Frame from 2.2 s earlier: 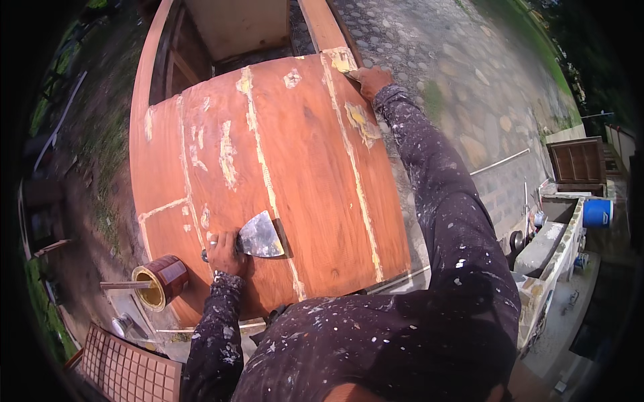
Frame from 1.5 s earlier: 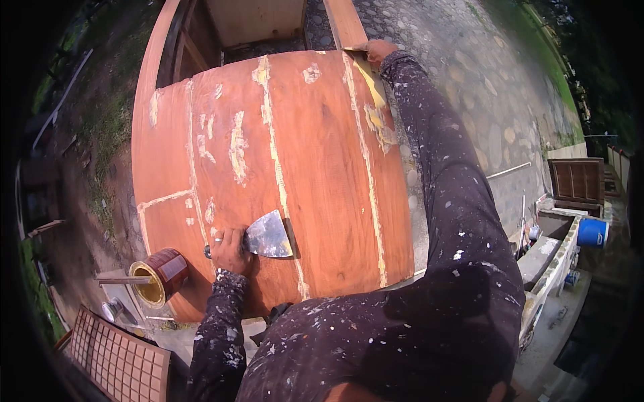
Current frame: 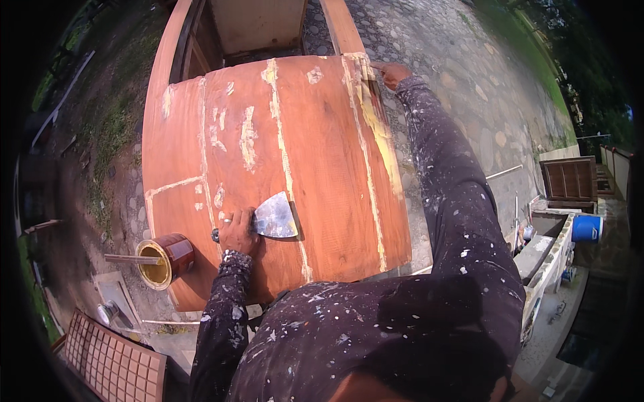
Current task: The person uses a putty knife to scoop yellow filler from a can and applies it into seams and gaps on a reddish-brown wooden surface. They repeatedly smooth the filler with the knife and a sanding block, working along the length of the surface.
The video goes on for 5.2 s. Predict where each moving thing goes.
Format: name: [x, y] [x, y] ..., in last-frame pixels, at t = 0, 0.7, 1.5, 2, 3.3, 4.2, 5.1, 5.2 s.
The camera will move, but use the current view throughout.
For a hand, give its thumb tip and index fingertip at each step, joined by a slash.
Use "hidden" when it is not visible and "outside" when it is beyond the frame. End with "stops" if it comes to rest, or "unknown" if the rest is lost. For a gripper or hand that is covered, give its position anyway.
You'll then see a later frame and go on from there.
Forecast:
black-handled putty knife: [270, 218] [267, 211] [269, 204] [265, 217] [331, 273] [269, 185] [258, 193] [259, 190]
flat rectangular metal scraper: [375, 68] [381, 157] [417, 230] [354, 73] [369, 294] [417, 138] [356, 90] [361, 108]
left hand: [251, 226]/[252, 211] [244, 221]/[249, 204] [248, 209]/[249, 198] [245, 226]/[248, 209] [322, 284]/[316, 285] [253, 207]/[264, 186] [241, 213]/[249, 191] [242, 210]/[249, 189]
right hand: [388, 75]/[369, 62] [396, 165]/[380, 152] [428, 249]/[421, 233] [368, 82]/[355, 73] [388, 307]/[373, 309] [419, 141]/[411, 120] [366, 98]/[360, 93] [374, 117]/[363, 109]

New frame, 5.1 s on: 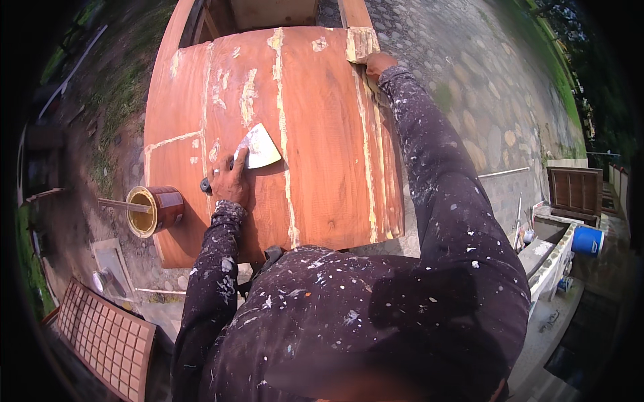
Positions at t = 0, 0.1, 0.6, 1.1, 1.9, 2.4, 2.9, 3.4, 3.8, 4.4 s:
flat rectangular metal scraper: [360, 62] [364, 80] [376, 202] [383, 110] [373, 117] [386, 231] [393, 225] [385, 209] [384, 255] [415, 245]
left hand: [235, 170]/[245, 148] [236, 168]/[245, 146] [242, 158]/[249, 141] [239, 167]/[246, 148] [236, 168]/[244, 149] [237, 160]/[246, 142] stops
right hand: [370, 70]/[364, 65] [377, 89]/[366, 81] [382, 211]/[376, 196] [399, 120]/[383, 103] [390, 125]/[368, 115] [382, 245]/[376, 230] [377, 225]/[377, 207] [389, 218]/[382, 204] [391, 249]/[391, 241] [413, 258]/[412, 238]

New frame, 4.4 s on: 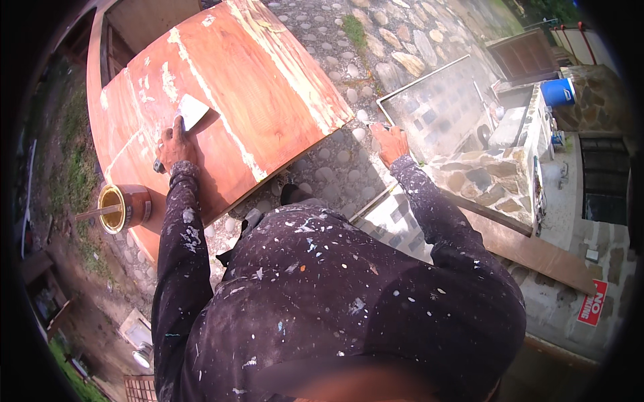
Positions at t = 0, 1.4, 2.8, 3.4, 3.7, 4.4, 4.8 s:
black-handled putty knife: [190, 114] [192, 112] [63, 203] [74, 214] [70, 206] [78, 219] [56, 230]
flat rectangular metal scraper: [376, 131] [354, 132] [181, 150] [172, 146] [177, 143] [193, 139] [150, 166]
wooden stir stick: [98, 212] [98, 212] [93, 212] [106, 216] [101, 222] [115, 210] [95, 220]
left hand: [181, 135]/[180, 117] [183, 134]/[183, 116] [84, 211]/[86, 210] [91, 220]/[97, 225] [83, 223]/[87, 231] [98, 217]/[108, 223] [76, 234]/[79, 229]
right hand: [382, 143]/[369, 126] [357, 151]/[341, 139] [179, 140]/[179, 127] [171, 133]/[169, 121] [178, 132]/[175, 119] [189, 126]/[190, 113] [143, 152]/[143, 147]

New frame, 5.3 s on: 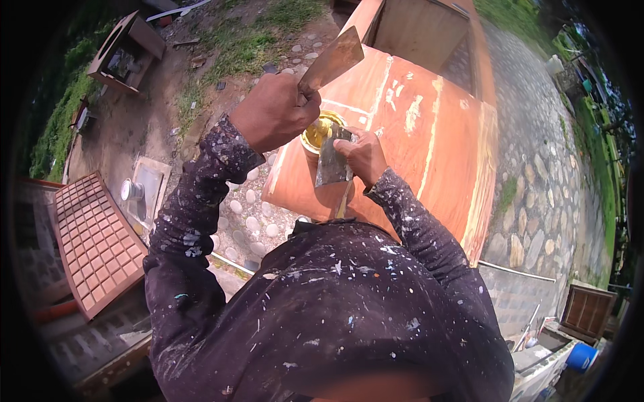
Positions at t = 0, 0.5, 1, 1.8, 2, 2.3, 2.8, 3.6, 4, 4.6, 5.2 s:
black-handled putty knife: [328, 64] [263, 49] [401, 176] [396, 177] stops
flat rectangular metal scraper: [334, 157] [356, 158] [481, 133] [473, 104] [471, 105] [470, 104] [475, 108] [472, 100] [471, 140] [468, 209] [468, 111]
wooden stir stick: [314, 120] [296, 121] stops
left hand: [314, 105]/[309, 101] [300, 82]/[285, 89] [389, 166]/[395, 158] [388, 173]/[391, 161] [387, 171]/[391, 160] [387, 172]/[391, 160] [385, 177]/[389, 161] [386, 172]/[390, 159] [385, 167]/[389, 157] [387, 166]/[393, 157] [383, 171]/[389, 160]
right hand: [339, 141]/[333, 139] [368, 145]/[354, 137] [484, 139]/[480, 132] [480, 110]/[474, 100] [478, 109]/[472, 103] [477, 109]/[470, 100] [481, 120]/[473, 110] [476, 108]/[470, 99] [475, 150]/[469, 140] [472, 217]/[469, 204] [471, 117]/[471, 117]

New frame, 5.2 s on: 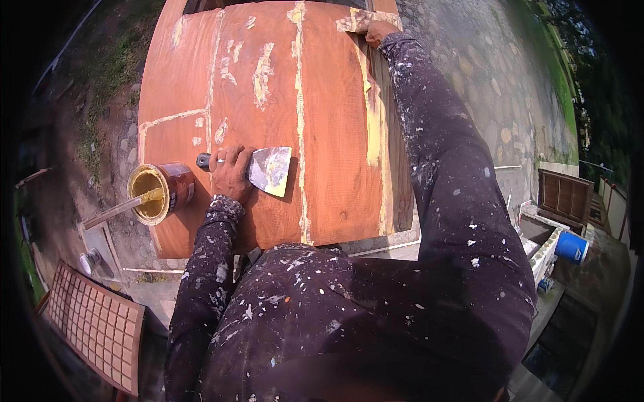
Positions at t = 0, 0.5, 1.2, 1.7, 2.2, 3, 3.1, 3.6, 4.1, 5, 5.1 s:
black-handled putty knife: [267, 170] [264, 157] [257, 169] [258, 167] [261, 158] [262, 157] [262, 158] [268, 254] [287, 209] [264, 174] [265, 174]
flat rectangular metal scraper: [356, 29] [376, 161] [382, 110] [376, 180] [372, 232] [373, 236] [372, 242] [308, 297] [298, 260] [354, 37] [354, 37]
left hand: [251, 167]/[252, 150] [252, 158]/[253, 142] [242, 164]/[246, 149] [243, 163]/[246, 148] [245, 155]/[250, 141] [247, 150]/[249, 139] [249, 152]/[250, 144] [255, 268]/[262, 264] [260, 218]/[265, 206] [251, 186]/[253, 165] [252, 186]/[253, 165]
right hand: [363, 36]/[363, 36] [383, 172]/[374, 158] [398, 123]/[380, 103] [384, 188]/[372, 175] [379, 246]/[377, 230] [382, 246]/[372, 230] [380, 256]/[371, 240] [328, 302]/[293, 314] [328, 263]/[318, 235] [366, 40]/[349, 33] [369, 45]/[351, 38]

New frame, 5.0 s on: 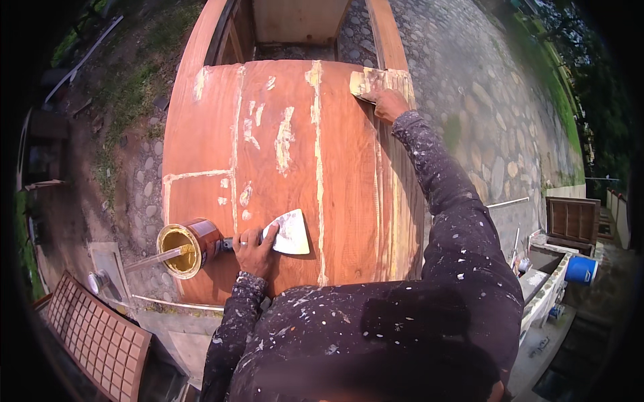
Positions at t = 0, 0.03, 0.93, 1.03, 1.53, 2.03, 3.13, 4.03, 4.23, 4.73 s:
black-handled putty knife: [286, 234] [286, 234] [285, 234] [285, 232] [286, 232] [286, 229] [288, 228] [162, 303] [162, 308] [154, 316]
flat rectangular metal scraper: [367, 96] [367, 97] [361, 83] [363, 109] [379, 88] [365, 112] [361, 111] [387, 209] [373, 224] [362, 207]
left hand: [273, 243]/[275, 225] [273, 243]/[275, 226] [273, 244]/[275, 225] [272, 243]/[275, 224] [273, 241]/[276, 223] [270, 239]/[275, 221] [269, 236]/[277, 219] [175, 309]/[169, 293] [174, 317]/[168, 304] [169, 320]/[162, 307]
right hand: [379, 100]/[362, 92] [381, 105]/[365, 98] [366, 87]/[362, 81] [368, 116]/[368, 111] [384, 94]/[374, 80] [377, 124]/[364, 113] [371, 119]/[376, 119] [392, 220]/[394, 216] [347, 225]/[355, 215] [374, 217]/[373, 211]

